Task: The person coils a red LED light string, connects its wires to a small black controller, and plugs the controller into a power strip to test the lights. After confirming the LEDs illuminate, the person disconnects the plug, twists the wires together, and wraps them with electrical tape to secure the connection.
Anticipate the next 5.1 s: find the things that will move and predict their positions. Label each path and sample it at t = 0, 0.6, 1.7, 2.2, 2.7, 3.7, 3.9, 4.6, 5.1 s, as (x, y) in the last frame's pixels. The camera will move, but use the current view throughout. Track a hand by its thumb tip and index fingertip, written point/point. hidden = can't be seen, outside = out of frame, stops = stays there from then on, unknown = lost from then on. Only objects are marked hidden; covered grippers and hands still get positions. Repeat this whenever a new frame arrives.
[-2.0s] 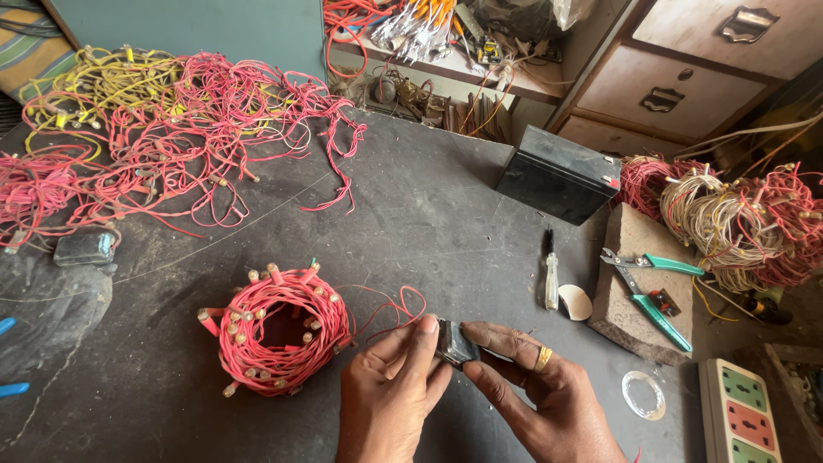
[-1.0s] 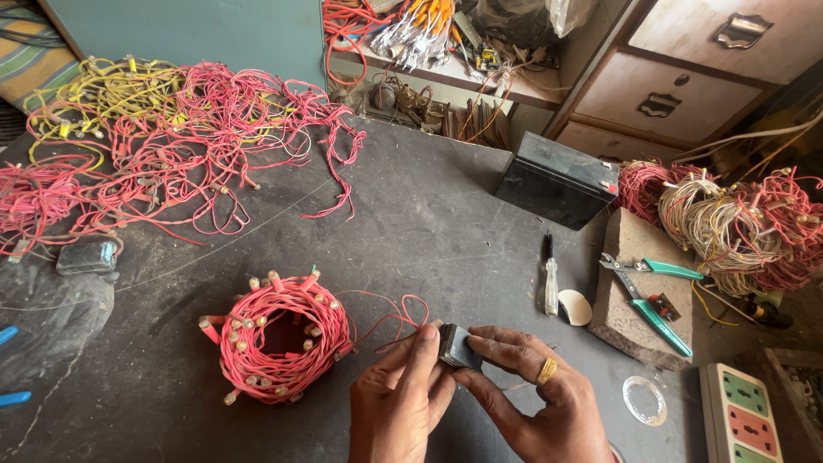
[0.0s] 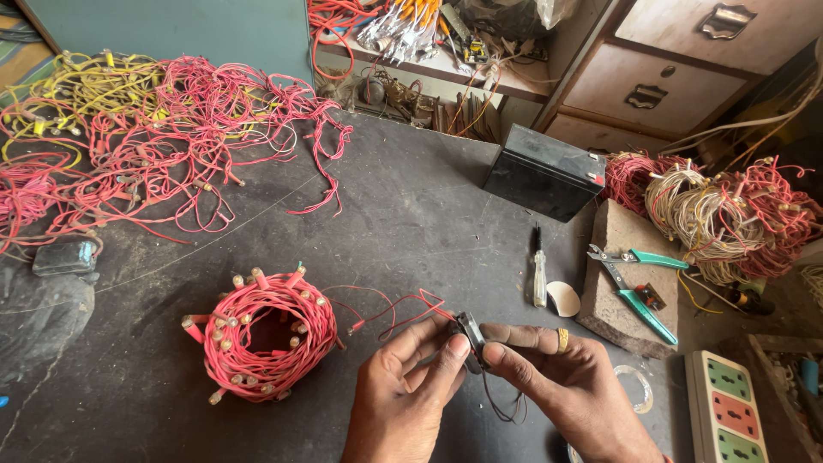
small black controller box: (469, 341) (468, 343) (476, 336) (473, 336) (474, 338) (470, 332) (475, 335) (448, 335) (447, 339)
left hand: (461, 333)/(460, 321) (461, 333)/(459, 319) (459, 334)/(459, 313) (463, 340)/(459, 307) (466, 344)/(458, 307) (454, 343)/(454, 296) (457, 343)/(462, 305) (437, 335)/(440, 317) (440, 337)/(443, 324)
right hand: (500, 361)/(487, 340) (499, 364)/(485, 341) (515, 346)/(500, 328) (502, 360)/(495, 333) (504, 365)/(496, 334) (479, 373)/(485, 326) (482, 375)/(488, 330) (485, 360)/(500, 315) (623, 322)/(588, 314)

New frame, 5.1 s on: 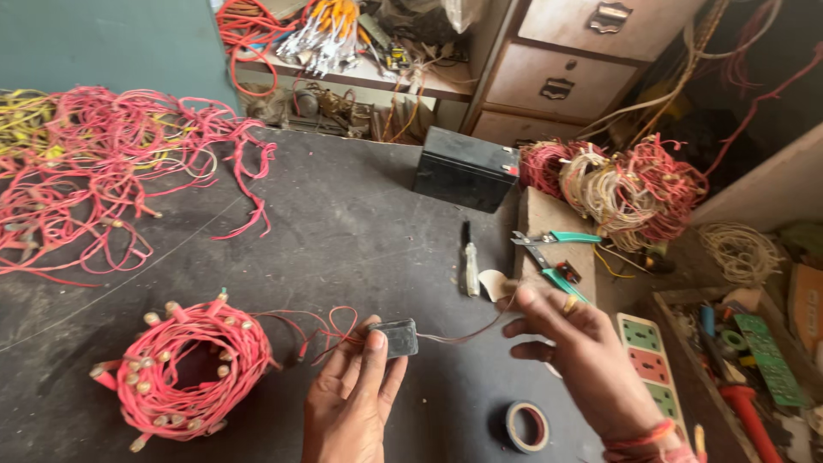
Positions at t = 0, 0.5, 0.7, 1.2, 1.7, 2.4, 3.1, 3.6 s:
small black controller box: (396, 338) (467, 368) (477, 367) (501, 364) (519, 374) (525, 366) (530, 359) (530, 359)
left hand: (383, 338)/(387, 324) (473, 379)/(450, 378) (548, 357)/(535, 315) (611, 328)/(604, 326) (617, 355)/(624, 346) (583, 330)/(602, 348) (571, 321)/(578, 316) (577, 321)/(579, 307)
right hand: (541, 296)/(515, 294) (570, 346)/(542, 339) (580, 346)/(547, 340) (638, 340)/(637, 340) (651, 395)/(645, 382) (662, 379)/(654, 373) (658, 376)/(649, 371) (653, 369)/(649, 363)

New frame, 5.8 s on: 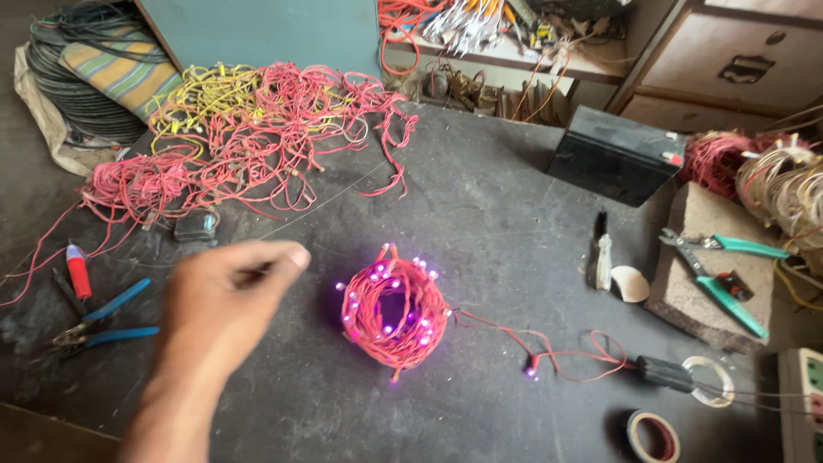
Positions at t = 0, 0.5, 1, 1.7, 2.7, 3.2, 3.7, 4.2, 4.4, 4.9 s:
small black controller box: (665, 374) (665, 374) (665, 374) (665, 374) (665, 374) (656, 365) (644, 391) (657, 389) (662, 388) (677, 386)
coiled red LED light string: (393, 310) (393, 310) (393, 310) (393, 310) (479, 311) (483, 312) (477, 312) (464, 319) (469, 316) (505, 317)
left hand: (304, 255)/(299, 245) (327, 305)/(327, 301) (386, 311)/(388, 309) (433, 279)/(422, 273) (456, 290)/(450, 271) (481, 307)/(472, 294) (467, 401)/(482, 322) (483, 376)/(464, 349) (489, 376)/(465, 349) (511, 371)/(501, 351)

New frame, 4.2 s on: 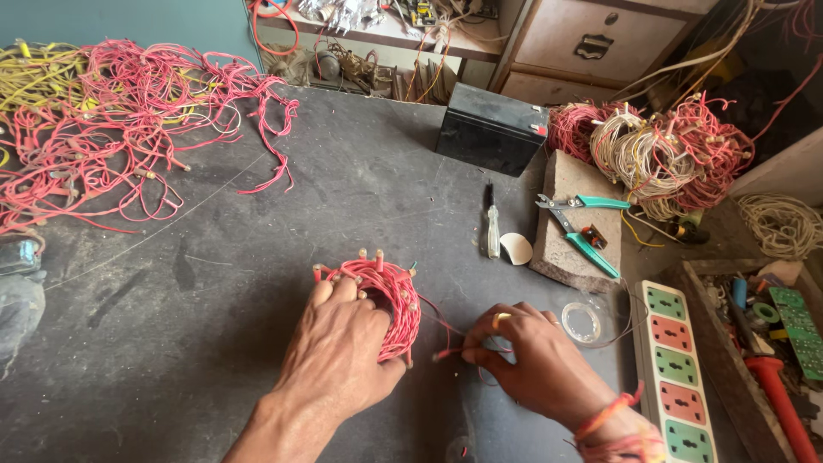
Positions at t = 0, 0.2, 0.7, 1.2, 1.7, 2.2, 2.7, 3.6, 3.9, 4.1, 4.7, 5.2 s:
small black controller box: (545, 339) (549, 337) (561, 333) hidden hidden hidden (549, 318) stops
coiled red LED light string: (373, 309) (376, 305) (406, 302) (314, 304) (306, 338) stops
roll of black electrical tape: (542, 384) (542, 384) (542, 384) (542, 384) (542, 384) (542, 384) (541, 380) (468, 332) (459, 348) (470, 348) (461, 342) (469, 339)
left hand: (400, 359)/(378, 337) (404, 358)/(379, 337) (422, 350)/(411, 333) (362, 340)/(335, 321) (349, 402)/(304, 406) (463, 325)/(459, 326) (466, 319)/(466, 312) (456, 313)/(449, 301) (445, 310)/(440, 314) (443, 308)/(440, 308) (447, 320)/(437, 318) (436, 319)/(439, 316)
right hand: (473, 358)/(468, 343) (500, 305)/(490, 296) (543, 238)/(539, 257) (504, 295)/(495, 285) (501, 309)/(487, 300) (498, 313)/(489, 301) (517, 387)/(542, 359) (477, 345)/(469, 333) (474, 353)/(466, 363) (484, 348)/(477, 354) (469, 355)/(463, 347) (500, 333)/(500, 324)

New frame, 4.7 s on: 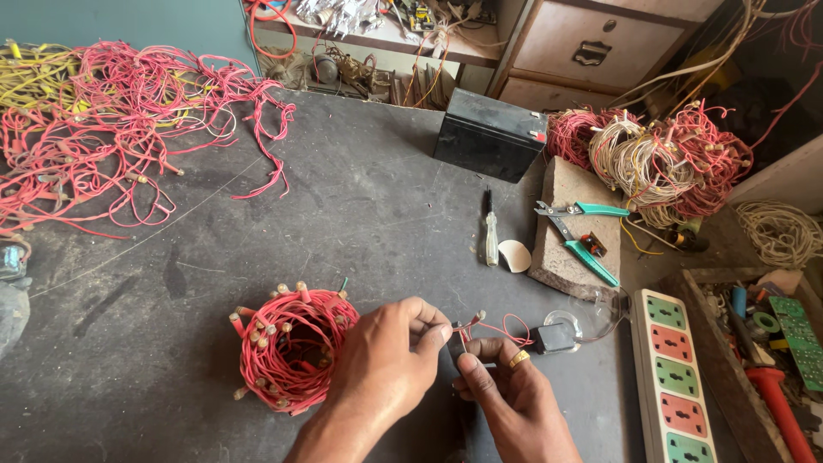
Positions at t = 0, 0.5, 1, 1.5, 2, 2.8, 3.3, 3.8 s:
roll of black electrical tape: (459, 351) (467, 349) (463, 294) (452, 283) (455, 299) (444, 301) (448, 324) (451, 327)
left hand: (444, 329)/(435, 326) (433, 328)/(436, 325) (455, 332)/(451, 321) (445, 309)/(436, 321) (443, 310)/(431, 312) (440, 309)/(427, 314) (435, 306)/(430, 298) (432, 308)/(425, 305)
right hand: (467, 364)/(461, 356) (498, 343)/(499, 332) (464, 282)/(468, 266) (451, 338)/(461, 307) (451, 339)/(463, 310) (436, 335)/(463, 308) (439, 336)/(452, 335) (451, 330)/(450, 318)

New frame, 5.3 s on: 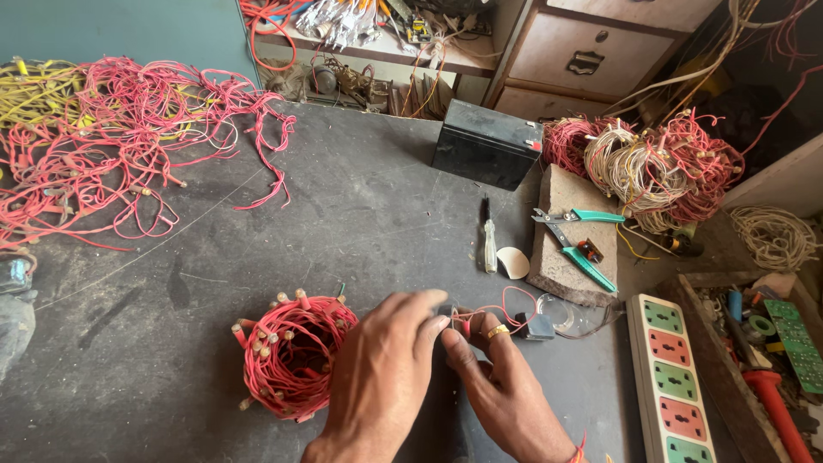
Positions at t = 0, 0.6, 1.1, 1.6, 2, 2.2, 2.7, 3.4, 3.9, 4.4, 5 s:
small black controller box: (536, 327) (536, 327) (536, 327) hidden hidden hidden hidden hidden (493, 345) (492, 351) hidden
roll of black electrical tape: hidden hidden hidden hidden hidden hidden (517, 348) (515, 357) (513, 362) (505, 368) (501, 376)
left hand: (434, 320)/(431, 306) (433, 323)/(430, 320) (445, 351)/(441, 341) (425, 325)/(426, 320) (430, 322)/(430, 316) (443, 341)/(441, 315) (427, 330)/(420, 312) (425, 341)/(424, 262) (440, 365)/(437, 361) (435, 363)/(435, 364) (442, 370)/(446, 330)
right hand: (451, 338)/(445, 324) (453, 349)/(457, 333) (467, 361)/(465, 369) (501, 328)/(488, 311) (464, 332)/(463, 316) (464, 332)/(468, 318) (475, 336)/(501, 279) (477, 346)/(478, 334) (483, 362)/(486, 317) (472, 364)/(470, 315) (471, 374)/(455, 358)

